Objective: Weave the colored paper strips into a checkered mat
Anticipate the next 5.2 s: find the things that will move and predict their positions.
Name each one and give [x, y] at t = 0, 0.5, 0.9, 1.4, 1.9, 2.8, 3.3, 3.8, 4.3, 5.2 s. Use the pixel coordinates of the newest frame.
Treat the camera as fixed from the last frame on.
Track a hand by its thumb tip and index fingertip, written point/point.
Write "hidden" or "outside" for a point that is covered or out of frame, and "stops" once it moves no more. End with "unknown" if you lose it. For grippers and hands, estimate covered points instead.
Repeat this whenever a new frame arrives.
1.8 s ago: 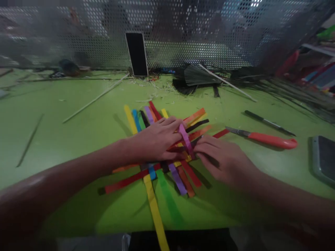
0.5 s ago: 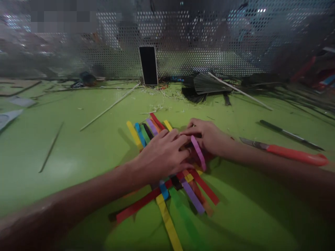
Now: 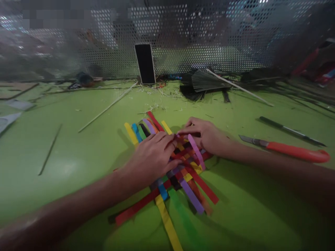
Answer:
pink paper strip: [195, 147] [196, 146] [196, 146] [195, 144] [196, 144] [194, 147] [195, 147] [191, 149] [190, 150] [196, 163]
left hand: [180, 159]/[175, 143] [181, 158]/[177, 148] [181, 155]/[177, 151] [181, 156]/[178, 149] [177, 154]/[172, 154] [178, 152]/[179, 149] [177, 152]/[182, 146] [175, 153]/[179, 148] [177, 153]/[175, 151] [177, 153]/[185, 145]
right hand: [184, 135]/[177, 134] [184, 137]/[178, 136] [183, 136]/[178, 136] [184, 137]/[178, 137] [207, 133]/[199, 132] [209, 162]/[206, 153] [207, 163]/[200, 151] [206, 167]/[193, 156] [201, 166]/[191, 148] [214, 182]/[201, 176]

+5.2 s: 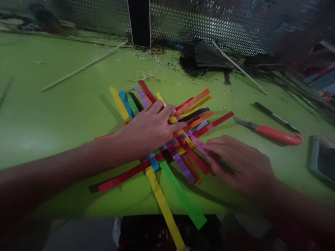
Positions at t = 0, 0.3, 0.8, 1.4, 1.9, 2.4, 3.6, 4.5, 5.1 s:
right hand: [208, 156]/[197, 149] [210, 153]/[198, 146] [210, 147]/[203, 148] [208, 142]/[198, 146] [206, 147]/[194, 147] [200, 144]/[200, 153] [202, 143]/[200, 147] [201, 138]/[197, 135] [202, 140]/[209, 136]

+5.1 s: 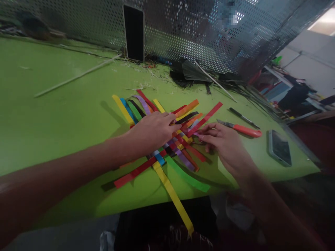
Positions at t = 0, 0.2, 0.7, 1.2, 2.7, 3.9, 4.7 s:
left hand: [171, 130]/[178, 127] [170, 130]/[177, 127] [171, 130]/[174, 126] [172, 131]/[174, 128] [171, 131]/[175, 128] [169, 127]/[175, 119] [169, 127]/[174, 123]
right hand: [196, 136]/[201, 132] [194, 134]/[200, 129] [188, 132]/[189, 126] [192, 134]/[197, 130] [206, 124]/[206, 126] [183, 120]/[179, 120] [186, 129]/[182, 126]

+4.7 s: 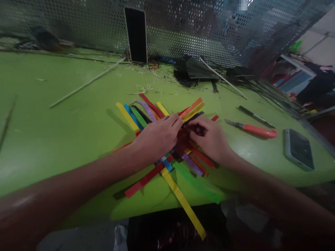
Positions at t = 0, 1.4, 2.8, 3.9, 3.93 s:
right hand: [191, 132]/[187, 129] [191, 141]/[178, 131] [205, 151]/[196, 144] stops

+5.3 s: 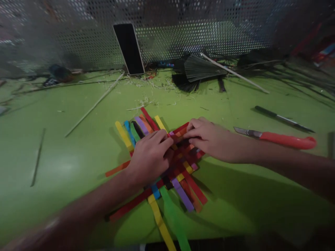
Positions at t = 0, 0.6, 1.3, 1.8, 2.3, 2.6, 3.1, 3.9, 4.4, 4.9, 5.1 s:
woven mat of colored paper strips: [162, 160] [162, 160] [159, 160] [160, 159] [159, 158] [157, 156] stops
left hand: [166, 145]/[169, 150] [168, 146]/[171, 148] [173, 150]/[178, 144] [173, 151]/[178, 146] [173, 151]/[178, 142] [175, 152]/[179, 143] [173, 159]/[178, 144] [172, 160]/[178, 144] [144, 175]/[154, 169] outside outside
right hand: [189, 138]/[183, 146] [192, 137]/[188, 144] [200, 129]/[191, 132] [195, 146]/[189, 137] [205, 132]/[197, 133] [205, 131]/[200, 135] [205, 187]/[194, 180] [192, 195]/[178, 180] [191, 190]/[178, 177] [199, 194]/[184, 178] [201, 194]/[187, 182]

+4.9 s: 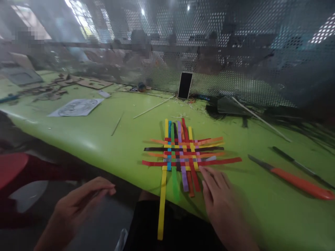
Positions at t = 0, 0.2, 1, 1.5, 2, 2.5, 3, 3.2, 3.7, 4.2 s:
woven mat of colored paper strips: [181, 153] [181, 153] [181, 153] [181, 153] [181, 153] [181, 153] [180, 148] [179, 148] [178, 145] [179, 149]
long yellow paper strip: [164, 176] [164, 176] [164, 176] [164, 176] [164, 176] [162, 164] [161, 164] [162, 164] [163, 160] [163, 160]
left hand: [103, 205]/[116, 178] [118, 205]/[132, 184] [169, 143]/[173, 134] [168, 144]/[173, 136] [166, 145]/[172, 141] [170, 144]/[171, 139] [169, 143]/[171, 139] [168, 144]/[171, 138] [160, 132]/[166, 128] [159, 137]/[164, 130]
right hand: [206, 182]/[198, 167] [208, 182]/[201, 169] [176, 138]/[177, 134] [176, 140]/[176, 137] [177, 139]/[176, 135] [174, 129]/[173, 131] [176, 130]/[173, 131] [173, 134]/[171, 133] [190, 149]/[181, 145] [176, 161]/[178, 147]

